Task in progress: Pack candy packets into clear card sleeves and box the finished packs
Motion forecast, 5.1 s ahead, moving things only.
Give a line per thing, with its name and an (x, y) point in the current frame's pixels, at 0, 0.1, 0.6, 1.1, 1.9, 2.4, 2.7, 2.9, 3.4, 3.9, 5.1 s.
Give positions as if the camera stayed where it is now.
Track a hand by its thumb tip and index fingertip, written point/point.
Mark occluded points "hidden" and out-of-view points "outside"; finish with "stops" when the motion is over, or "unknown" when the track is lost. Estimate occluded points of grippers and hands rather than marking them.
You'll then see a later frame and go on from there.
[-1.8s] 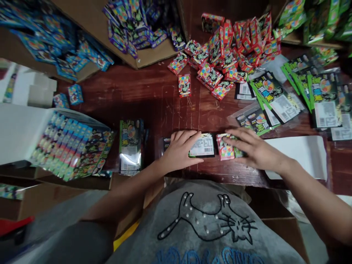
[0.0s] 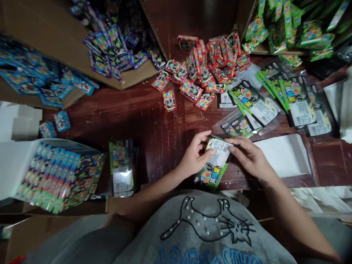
green and black card sleeve: (213, 163) (215, 163) (219, 170) (224, 174) (224, 170) (224, 170) (224, 170) (224, 170) (224, 170) (224, 170) (219, 172)
white sticker sheet: (282, 155) (282, 155) (282, 155) (282, 155) (275, 164) (322, 179) (317, 172) (306, 181) (299, 173) (265, 159) (265, 159)
left hand: (191, 149)/(187, 128) (193, 148)/(189, 129) (192, 145)/(194, 143) (202, 147)/(201, 147) (239, 164)/(244, 156) (274, 155)/(272, 147) (270, 146)/(272, 133) (268, 134)/(243, 144) (260, 138)/(250, 138) (195, 130)/(195, 123) (193, 154)/(196, 154)
right hand: (207, 146)/(202, 138) (207, 147)/(203, 139) (211, 150)/(209, 143) (213, 150)/(212, 150) (265, 153)/(266, 157) unknown

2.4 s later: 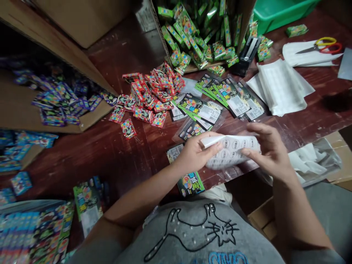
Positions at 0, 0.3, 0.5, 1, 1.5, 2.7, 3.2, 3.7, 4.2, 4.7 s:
green and black card sleeve: (185, 171) (185, 171) (185, 171) (185, 171) (185, 171) (178, 173) (179, 177) (178, 180) (165, 153) (167, 172)
white sticker sheet: (231, 151) (227, 147) (228, 156) (229, 151) (207, 146) stops
left hand: (200, 143)/(201, 137) (197, 137)/(197, 126) (196, 127)/(187, 140) (202, 130)/(198, 133) (153, 141)/(152, 135) (147, 164)/(149, 163) (150, 166)/(151, 165) (153, 173)/(151, 168) (120, 178)/(112, 162) (136, 171)/(136, 160)

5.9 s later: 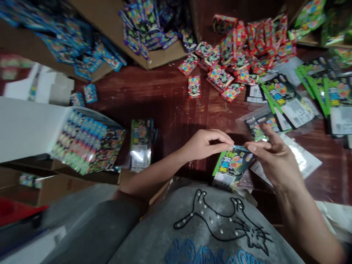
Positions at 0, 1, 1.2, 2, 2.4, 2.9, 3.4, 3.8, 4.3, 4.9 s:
green and black card sleeve: (232, 167) (228, 164) (214, 151) (126, 141) stops
green and black card sleeve: (287, 101) (287, 101) (287, 101) (307, 97) (228, 130) (201, 133) (199, 127) (200, 121) (204, 133) (204, 133)
blue candy packet: (90, 93) (90, 93) (90, 93) (90, 93) (90, 93) (90, 93) (90, 93) (90, 93) (108, 86) (134, 77)
left hand: (207, 147)/(208, 146) (205, 146)/(210, 145) (175, 137)/(182, 127) (204, 118)/(207, 108) (207, 124)/(210, 116) (176, 136)/(183, 131) (173, 128)/(175, 126) (178, 125)/(174, 117) (74, 81)/(66, 79) (105, 83)/(114, 85)
right hand: (224, 144)/(236, 123) (214, 147)/(210, 143) (219, 138)/(212, 122) (277, 93)/(268, 104) (208, 129)/(206, 107) (181, 130)/(188, 121) (188, 121)/(185, 118) (185, 126)/(187, 130) (163, 99)/(174, 90) (129, 44)/(121, 9)

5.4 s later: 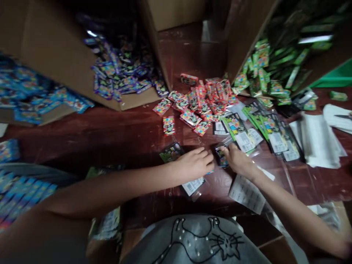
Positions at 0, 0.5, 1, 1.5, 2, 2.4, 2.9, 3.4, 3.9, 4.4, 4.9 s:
green and black card sleeve: (183, 169) (183, 169) (183, 169) (183, 169) (183, 169) (183, 169) (183, 169) (183, 169) (186, 173) (175, 185) (174, 188)
blue candy packet: (209, 170) (206, 161) (206, 161) (206, 161) (206, 161) (206, 161) (206, 161) (206, 161) (206, 161) (199, 159) (196, 179)
green candy packet: hidden (263, 80) (236, 147) (236, 149) (220, 146) (225, 147) (236, 150) (224, 145) (226, 150) stops
red candy packet: hidden hidden hidden hidden (231, 127) (222, 143) (236, 134) (229, 136) stops
left hand: (184, 163)/(188, 163) (196, 120)/(199, 115) (213, 106)/(217, 93) (222, 99)/(226, 95) (219, 113)/(212, 115) (201, 126)/(199, 129) (208, 130)/(205, 132) (201, 158)/(198, 141) (163, 189)/(171, 165) (164, 206)/(152, 177) (163, 203)/(155, 176)
right hand: (198, 146)/(202, 150) (235, 79)/(244, 78) (229, 143)/(218, 139) (212, 156)/(210, 132) (206, 140)/(213, 139) (210, 157)/(206, 120) (224, 142)/(217, 128) (209, 149)/(203, 123) (207, 157)/(197, 139) (183, 173)/(171, 156) (184, 192)/(172, 171)

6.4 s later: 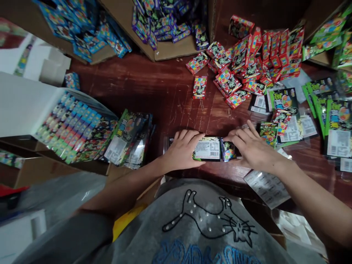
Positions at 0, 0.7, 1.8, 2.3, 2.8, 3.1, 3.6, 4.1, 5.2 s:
green and black card sleeve: (194, 149) (196, 147) (191, 144) (196, 146) (201, 145) (206, 149) (231, 167) (236, 171) (287, 202)
green candy packet: (268, 133) (268, 133) hidden (248, 155) (236, 144) (242, 148) hidden hidden hidden
red candy packet: (282, 120) (282, 123) (223, 149) (224, 147) hidden hidden hidden hidden hidden
left hand: (179, 157)/(182, 132) (185, 159)/(186, 129) (183, 155)/(186, 130) (187, 156)/(189, 130) (193, 151)/(189, 127) (198, 152)/(194, 128) (204, 147)/(207, 129) (205, 138)/(208, 137) (246, 167)/(244, 165)
right hand: (206, 155)/(200, 137) (254, 134)/(261, 103) (205, 157)/(196, 136) (228, 159)/(211, 142) (208, 150)/(205, 127) (211, 155)/(206, 128) (221, 147)/(218, 134) (223, 154)/(224, 148) (269, 177)/(263, 169)

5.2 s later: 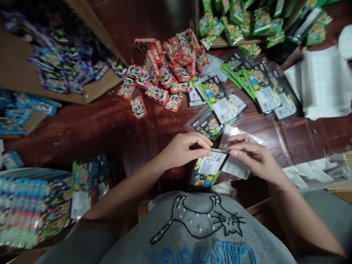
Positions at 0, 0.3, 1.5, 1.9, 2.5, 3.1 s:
white sticker sheet: (240, 153) (243, 152) (234, 145) stops
green and black card sleeve: (208, 169) (223, 169) (214, 163) (172, 136) (153, 163) (149, 165)
blue candy packet: hidden hidden hidden (211, 119) (147, 122) (135, 140)
left hand: (189, 151)/(187, 149) (212, 144)/(207, 142) (203, 149)/(195, 142) (114, 149)/(101, 133) (133, 172)/(123, 149) (134, 172)/(120, 150)
right hand: (211, 149)/(205, 145) (222, 128)/(217, 126) (206, 148)/(213, 124) (186, 150)/(200, 120) unknown

